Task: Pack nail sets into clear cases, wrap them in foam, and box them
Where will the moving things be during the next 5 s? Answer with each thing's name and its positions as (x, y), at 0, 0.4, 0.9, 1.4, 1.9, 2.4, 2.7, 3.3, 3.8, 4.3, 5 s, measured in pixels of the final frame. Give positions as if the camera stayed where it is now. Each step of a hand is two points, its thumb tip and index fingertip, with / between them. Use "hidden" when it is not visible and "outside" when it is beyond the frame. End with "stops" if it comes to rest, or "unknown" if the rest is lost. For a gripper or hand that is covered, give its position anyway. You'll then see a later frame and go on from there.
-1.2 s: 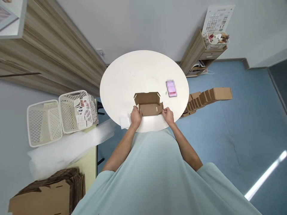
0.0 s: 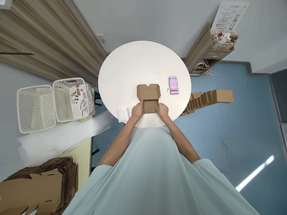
white foam-wrapped packet: (123, 114) (123, 114) (123, 114) (131, 112) (149, 110) (150, 105) (150, 106) (149, 105) (149, 105) hidden hidden
left hand: (142, 110)/(143, 99) (143, 109)/(143, 101) (125, 117)/(118, 117) (130, 115)/(126, 111) (148, 111)/(142, 105) (148, 106)/(145, 103) (147, 106)/(145, 104) (137, 94)/(131, 87) (141, 92)/(137, 84) (140, 103)/(140, 95) (140, 111)/(141, 105)
right hand: (160, 107)/(158, 109) (160, 107)/(159, 108) (160, 109)/(162, 112) (155, 111)/(155, 110) (154, 109)/(154, 104) (154, 106)/(154, 104) (153, 108)/(153, 106) (160, 94)/(164, 89) (158, 91)/(160, 85) (160, 103)/(159, 96) (160, 112)/(158, 106)

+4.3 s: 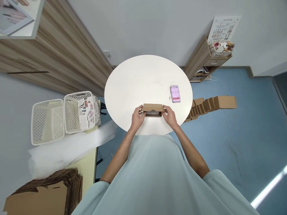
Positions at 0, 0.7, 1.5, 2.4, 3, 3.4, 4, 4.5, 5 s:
brown cardboard mailer box: (153, 109) (153, 113) (153, 114) (153, 119) (154, 119) (154, 118) (157, 122) (164, 136) (199, 139)
left hand: (144, 112)/(144, 105) (144, 120)/(145, 114) (144, 122)/(144, 117) (144, 120)/(144, 119) (145, 120)/(144, 117) (146, 120)/(144, 118) (147, 122)/(144, 119) (158, 138)/(154, 135) (187, 142)/(181, 134)
right hand: (163, 112)/(161, 105) (163, 120)/(162, 114) (163, 121)/(160, 117) (164, 118)/(162, 118) (163, 119)/(162, 114) (163, 118)/(162, 114) (164, 121)/(163, 117) (173, 135)/(170, 131) (206, 141)/(200, 134)

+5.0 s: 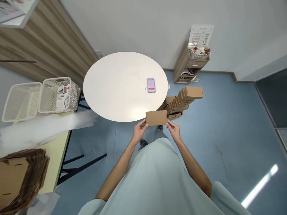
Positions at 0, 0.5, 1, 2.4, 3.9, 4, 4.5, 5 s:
brown cardboard mailer box: (157, 118) (193, 96) (198, 86) (198, 89) stops
press-on nail set card: hidden hidden hidden hidden hidden hidden (56, 102) (64, 103)
left hand: (149, 123)/(148, 119) (187, 100)/(183, 97) (193, 90)/(190, 88) (150, 104)/(150, 103) (25, 111)/(30, 115) (27, 110)/(31, 114) (58, 104)/(57, 104) (70, 108)/(67, 106)
right hand: (167, 122)/(166, 119) (204, 101)/(201, 100) (208, 90)/(204, 90) (174, 93)/(172, 91) (59, 95)/(66, 96) (57, 93)/(64, 94) (43, 91)/(54, 91) (51, 101)/(65, 100)

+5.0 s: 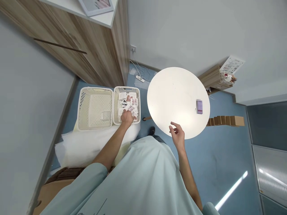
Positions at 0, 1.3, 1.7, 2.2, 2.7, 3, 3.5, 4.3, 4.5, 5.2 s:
press-on nail set card: (129, 110) (194, 121) (194, 121) (184, 120) (179, 115) (181, 112) (183, 113) (187, 117) (185, 115) (186, 117)
left hand: (135, 116)/(129, 113) (198, 123)/(189, 121) (198, 122)/(191, 118) (191, 120)/(185, 111) (184, 117)/(176, 107) (182, 116)/(175, 108) (186, 116)/(180, 110) (195, 118)/(190, 113) (193, 118)/(184, 111) (190, 119)/(182, 117)
right hand: (170, 126)/(170, 123) (199, 121)/(196, 121) (198, 122)/(195, 119) (190, 121)/(184, 117) (183, 120)/(182, 122) (188, 116)/(187, 119) (190, 116)/(188, 119) (193, 119)/(190, 123) (192, 120)/(189, 121) (194, 121)/(191, 122)

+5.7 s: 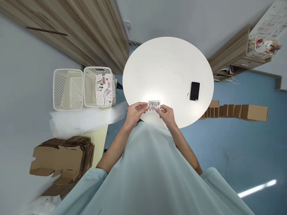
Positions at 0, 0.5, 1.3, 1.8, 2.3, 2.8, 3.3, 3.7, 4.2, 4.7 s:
press-on nail set card: (154, 106) (149, 110) (139, 105) stops
clear plastic hinged case: (79, 99) (79, 99) (79, 99) (79, 99) (84, 99) (75, 98) (103, 92) (155, 101) (161, 104) (167, 110)
left hand: (151, 107)/(148, 105) (149, 109)/(145, 109) (123, 103)/(123, 100) (75, 103)/(73, 95) (82, 105)/(85, 97) (78, 100)/(73, 94) (110, 96)/(101, 86) (158, 107)/(156, 96) (163, 109)/(162, 99) (170, 116)/(168, 106)
right hand: (156, 109)/(157, 111) (152, 112)/(152, 112) (140, 107)/(142, 104) (112, 107)/(115, 103) (110, 109)/(112, 106) (117, 109)/(120, 106) (145, 104)/(146, 101) (179, 98)/(180, 96) (192, 90)/(193, 87) (177, 102)/(175, 102)

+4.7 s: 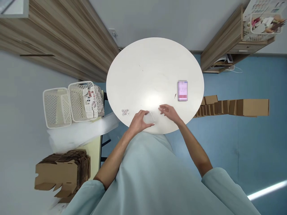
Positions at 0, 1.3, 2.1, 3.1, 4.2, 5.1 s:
press-on nail set card: (126, 112) (126, 112) (126, 112) (126, 112) (126, 112) (134, 114)
clear plastic hinged case: (149, 118) (111, 129) (115, 127) (123, 124) (98, 132) (114, 121)
left hand: (154, 124)/(151, 113) (103, 125)/(118, 119) (113, 134)/(121, 119) (115, 130)/(121, 121) (94, 137)/(97, 129) (109, 125)/(113, 117)
right hand: (159, 108)/(159, 107) (101, 143)/(107, 121) (110, 138)/(118, 119) (124, 121)/(131, 121) (127, 116)/(128, 108) (136, 114)/(138, 112)

